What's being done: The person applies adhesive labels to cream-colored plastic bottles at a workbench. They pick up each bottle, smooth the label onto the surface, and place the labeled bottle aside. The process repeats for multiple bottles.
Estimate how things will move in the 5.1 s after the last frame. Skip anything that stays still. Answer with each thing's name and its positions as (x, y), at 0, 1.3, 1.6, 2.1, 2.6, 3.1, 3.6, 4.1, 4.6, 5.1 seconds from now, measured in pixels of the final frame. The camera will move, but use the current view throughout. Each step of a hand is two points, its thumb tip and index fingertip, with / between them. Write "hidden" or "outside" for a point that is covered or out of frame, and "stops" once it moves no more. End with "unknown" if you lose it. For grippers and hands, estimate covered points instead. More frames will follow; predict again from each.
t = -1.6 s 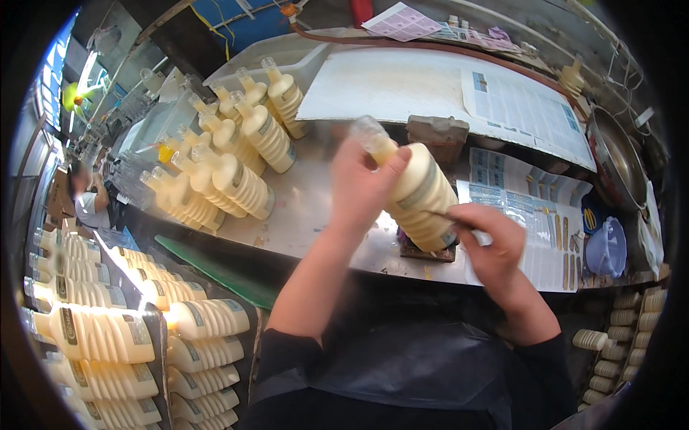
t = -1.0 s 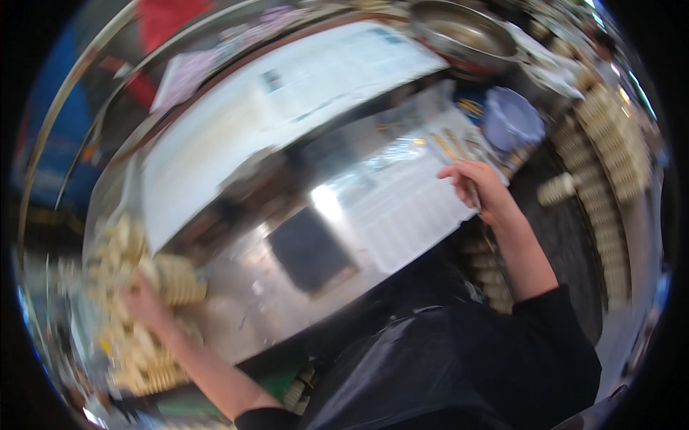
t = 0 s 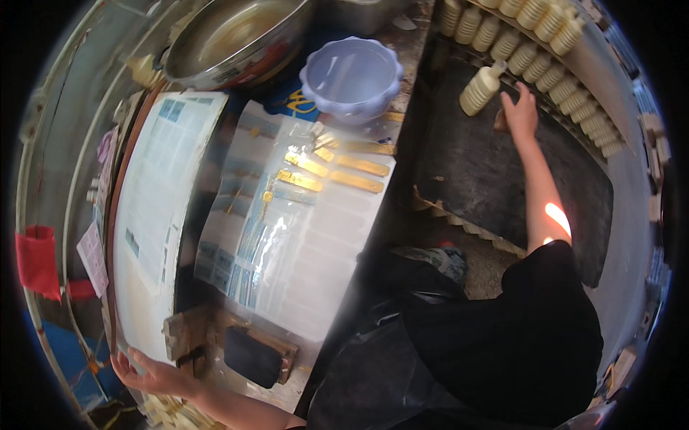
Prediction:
cream ribbed bottle: (480, 90) (392, 199) (246, 305) (241, 308) (233, 333) (224, 344) (229, 335) (230, 331) (230, 332) (223, 346)
flat brown scraper: (501, 120) hidden (249, 326) (280, 329) (354, 308) (378, 247) (372, 220) (368, 237) (378, 234) (367, 229)
left hand: (127, 350)/(114, 355) (342, 351)/(265, 309) (232, 366)/(206, 345) (226, 352)/(204, 342) (231, 361)/(207, 354) (231, 368)/(209, 359) (235, 364)/(212, 357) (233, 366)/(211, 354) (238, 363)/(212, 355) (231, 369)/(210, 359)
right hand: (505, 92)/(519, 82) (397, 251)/(384, 210) (195, 335)/(185, 310) (235, 332)/(222, 309) (321, 293)/(313, 288) (349, 220)/(339, 204) (343, 191)/(328, 177) (335, 212)/(323, 196) (347, 207)/(334, 191) (340, 199)/(326, 183)

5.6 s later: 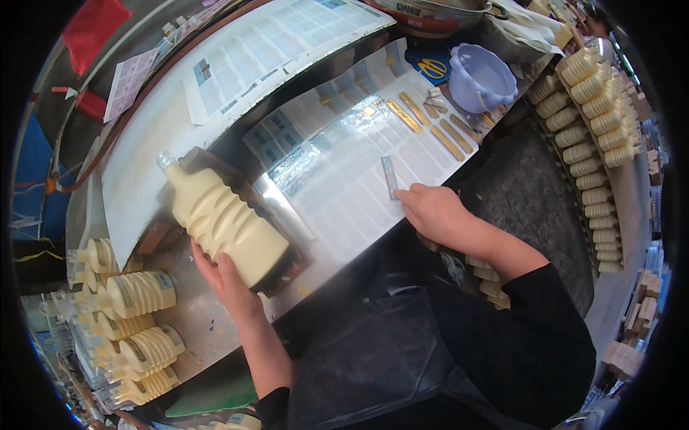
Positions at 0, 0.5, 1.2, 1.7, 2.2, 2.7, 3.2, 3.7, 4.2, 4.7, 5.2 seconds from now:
cream ribbed bottle: (227, 224) (228, 224) (235, 221) (225, 230) (227, 228) (228, 228) (228, 228) (231, 228) (229, 227) (236, 227) (244, 223)
flat brown scraper: (427, 240) (451, 229) (419, 218) (244, 199) (255, 196) (263, 196) (270, 196) (270, 200) (267, 198) (267, 198) (288, 186)
narrow blue-gray label strip: (389, 177) (410, 188) (299, 193) (198, 201) (204, 193) (212, 193) (211, 197) (213, 197) (212, 195) (214, 194) (218, 190)
left hand: (220, 254)/(197, 236) (222, 249)/(197, 234) (235, 246)/(204, 230) (170, 233)/(179, 208) (181, 210)/(188, 203) (190, 211)/(189, 203) (184, 214)/(185, 204) (189, 212)/(188, 205) (185, 219)/(186, 204) (197, 213)/(192, 203) (222, 233)/(196, 219)
right hand: (409, 205)/(399, 192) (438, 193)/(432, 184) (394, 184)/(399, 187) (199, 175)/(205, 182) (213, 168)/(218, 172) (223, 170)/(228, 175) (223, 167)/(228, 169) (219, 176)/(227, 169) (217, 174)/(226, 169) (219, 176)/(227, 168) (244, 160)/(248, 172)

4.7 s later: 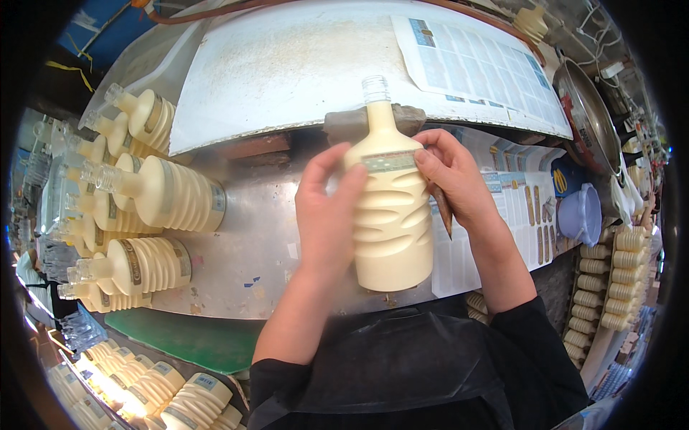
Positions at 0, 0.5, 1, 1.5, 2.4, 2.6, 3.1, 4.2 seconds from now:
flat brown scraper: (444, 210) (459, 210) (457, 245) (446, 245) (435, 214) (437, 210) (438, 236) (440, 253)
left hand: (360, 167)/(345, 147) (385, 213)/(339, 167) (382, 217)/(355, 165) (387, 216)/(357, 164) (342, 158)/(339, 154) (344, 158)/(336, 148) (391, 207)/(333, 157) (382, 217)/(328, 162)
right hand: (414, 152)/(410, 145) (437, 156)/(420, 163) (436, 183)/(412, 170) (422, 190)/(403, 166) (402, 155)/(410, 148) (406, 154)/(406, 143) (413, 186)/(415, 146) (422, 201)/(418, 163)

